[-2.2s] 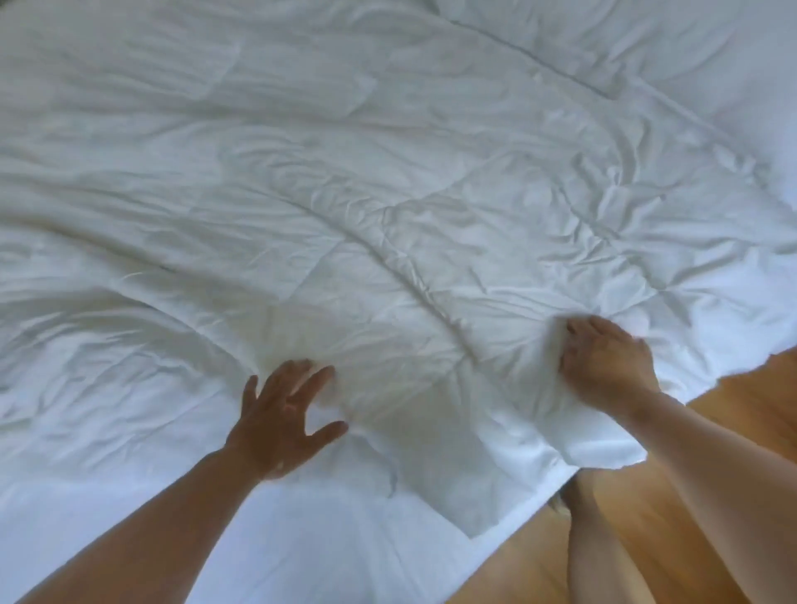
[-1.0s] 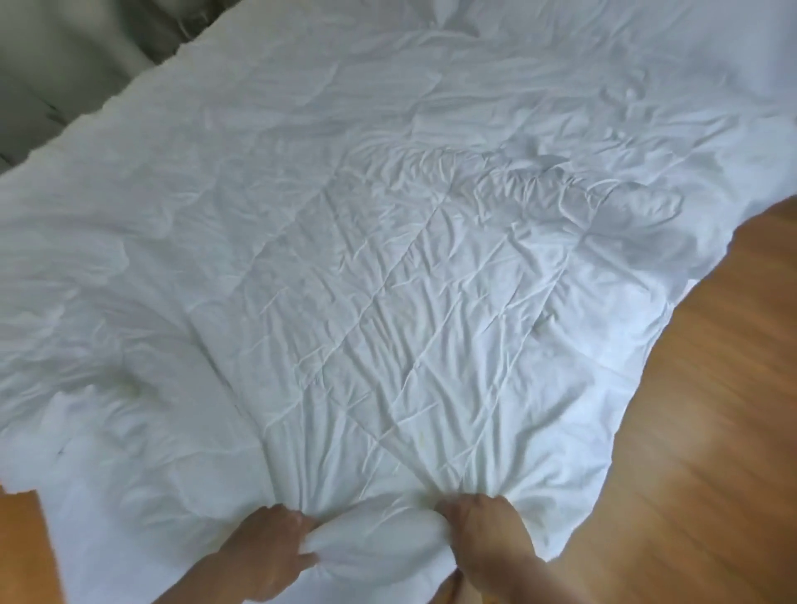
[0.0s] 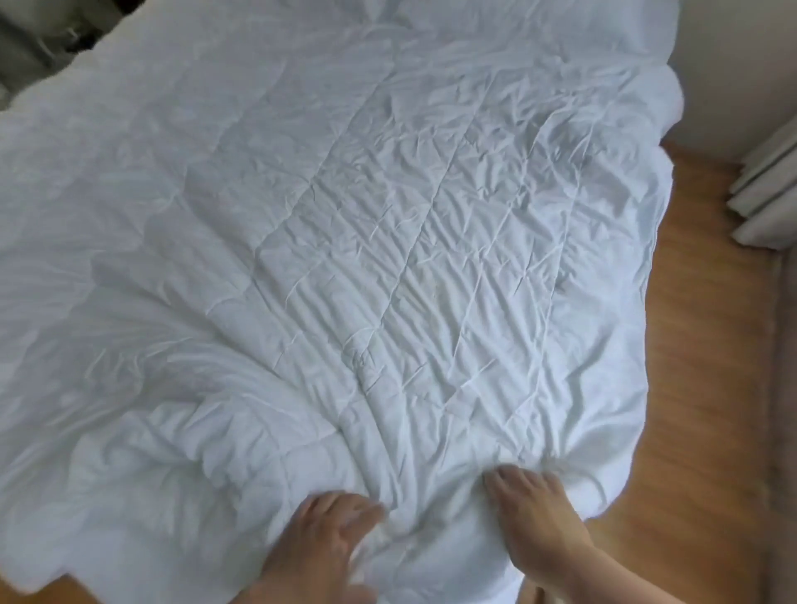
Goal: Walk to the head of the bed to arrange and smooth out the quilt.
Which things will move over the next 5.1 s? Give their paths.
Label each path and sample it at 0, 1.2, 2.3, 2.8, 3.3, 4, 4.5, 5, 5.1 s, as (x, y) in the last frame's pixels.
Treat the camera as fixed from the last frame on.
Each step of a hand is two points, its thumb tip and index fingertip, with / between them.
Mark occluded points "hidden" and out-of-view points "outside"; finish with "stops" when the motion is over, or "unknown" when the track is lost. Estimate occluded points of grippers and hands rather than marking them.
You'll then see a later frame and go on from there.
white quilt: hidden (278, 343) (236, 372) (236, 420) (278, 331) (258, 336) (256, 542) outside outside

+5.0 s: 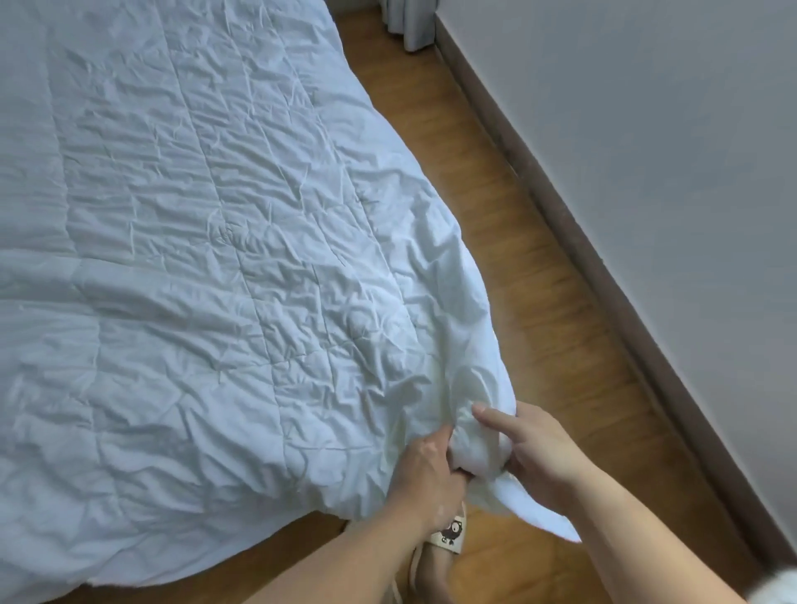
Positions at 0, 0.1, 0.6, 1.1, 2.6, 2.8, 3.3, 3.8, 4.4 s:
white quilt: (212, 268) (185, 270) outside outside outside outside outside outside outside
left hand: (471, 467)/(468, 440) (451, 455)/(455, 436) (385, 523)/(390, 453) (269, 437)/(283, 445) outside outside outside outside outside
right hand: (472, 413)/(462, 423) (459, 468)/(461, 441) (383, 486)/(366, 480) (299, 450)/(352, 246) outside outside outside outside outside

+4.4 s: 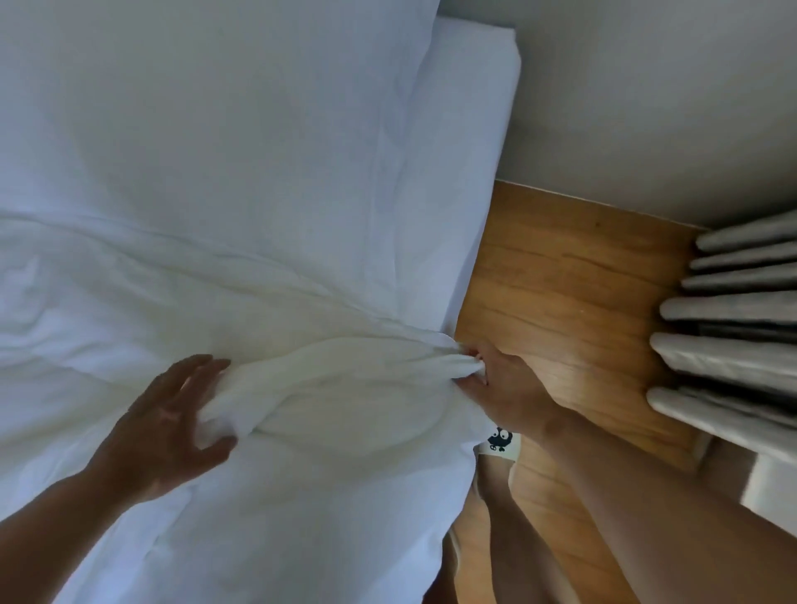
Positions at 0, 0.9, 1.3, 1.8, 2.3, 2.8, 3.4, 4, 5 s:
white quilt: (268, 430) (237, 427) (74, 500) (117, 550) outside outside outside outside outside
left hand: (231, 440)/(221, 368) (219, 281)/(180, 270) (188, 514)/(150, 478) outside outside outside outside outside unknown
right hand: (455, 370)/(455, 350) (462, 361)/(460, 356) (317, 485)/(285, 435) outside outside outside outside (298, 515)/(281, 449) outside

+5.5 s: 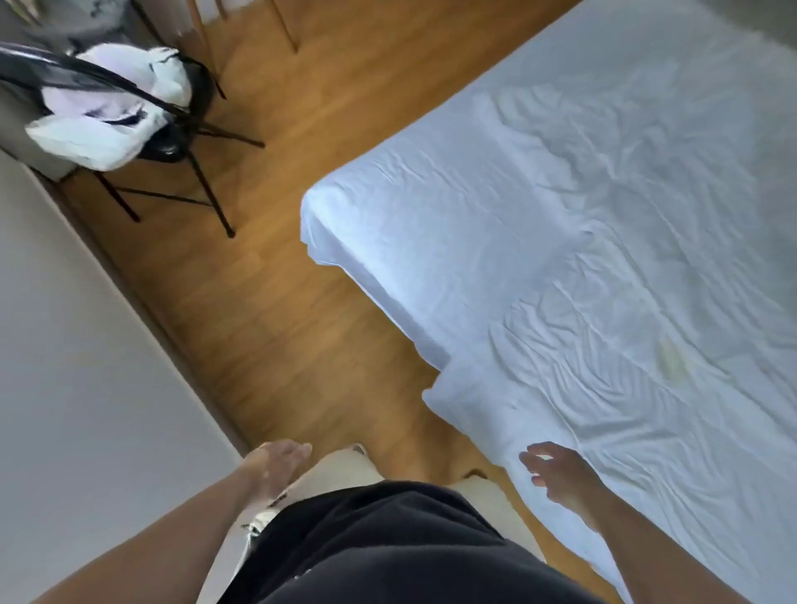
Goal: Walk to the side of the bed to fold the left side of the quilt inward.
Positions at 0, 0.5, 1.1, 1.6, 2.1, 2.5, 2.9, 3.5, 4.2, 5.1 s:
white quilt: (660, 299) (660, 299) (660, 299) (660, 299) (660, 299) (660, 299) (660, 299) (668, 144) (627, 139) (768, 34)
right hand: (517, 460)/(522, 459) (381, 271)/(393, 277) (298, 101)/(309, 112) (309, 65)/(318, 75) outside/(407, 3) outside/(446, 5) (488, 33)/(480, 55) (514, 74)/(507, 73) (508, 88)/(480, 102) outside

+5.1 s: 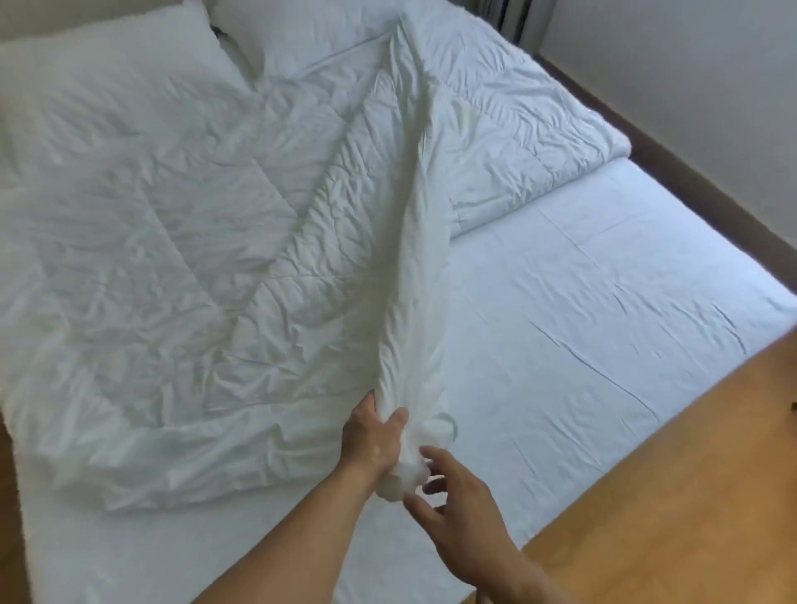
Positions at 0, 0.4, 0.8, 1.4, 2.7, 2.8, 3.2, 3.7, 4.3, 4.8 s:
white quilt: (311, 249) (215, 303) (156, 348) outside outside outside (23, 137) (107, 227) (66, 238) (97, 252)
left hand: (401, 407)/(393, 397) (299, 449)/(274, 416) (198, 452)/(181, 418) outside outside outside outside outside outside outside/(22, 310)
right hand: (399, 493)/(413, 451) outside outside outside outside outside outside (4, 303)/(55, 281) outside (29, 366)/(65, 365)

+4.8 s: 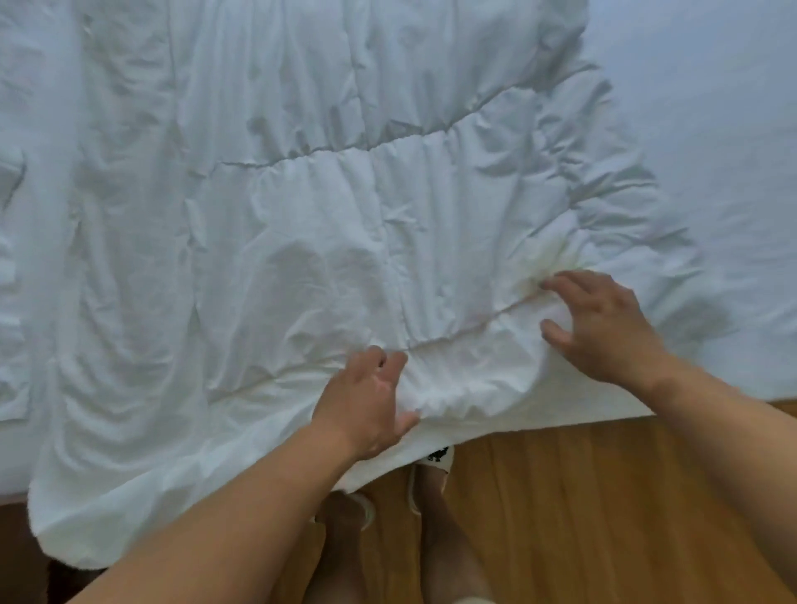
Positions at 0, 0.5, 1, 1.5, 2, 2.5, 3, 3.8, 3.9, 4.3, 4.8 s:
white quilt: (349, 212) (405, 199) (508, 179) (527, 267) (523, 168) (461, 113) outside outside outside outside outside
left hand: (423, 412)/(404, 353) (603, 353)/(608, 284) (658, 430)/(653, 382) (657, 257)/(664, 230) (689, 305)/(718, 257) (346, 238)/(334, 203) (138, 10)/(99, 0) outside outside outside outside
right hand: (541, 322)/(545, 285) (656, 280)/(678, 288) (715, 377)/(700, 404) (717, 374)/(711, 372) (706, 412)/(760, 386) (429, 274)/(438, 239) (214, 147)/(242, 105) (223, 20)/outside (238, 49)/(264, 10) (257, 62)/(279, 26) (263, 70)/(279, 25)

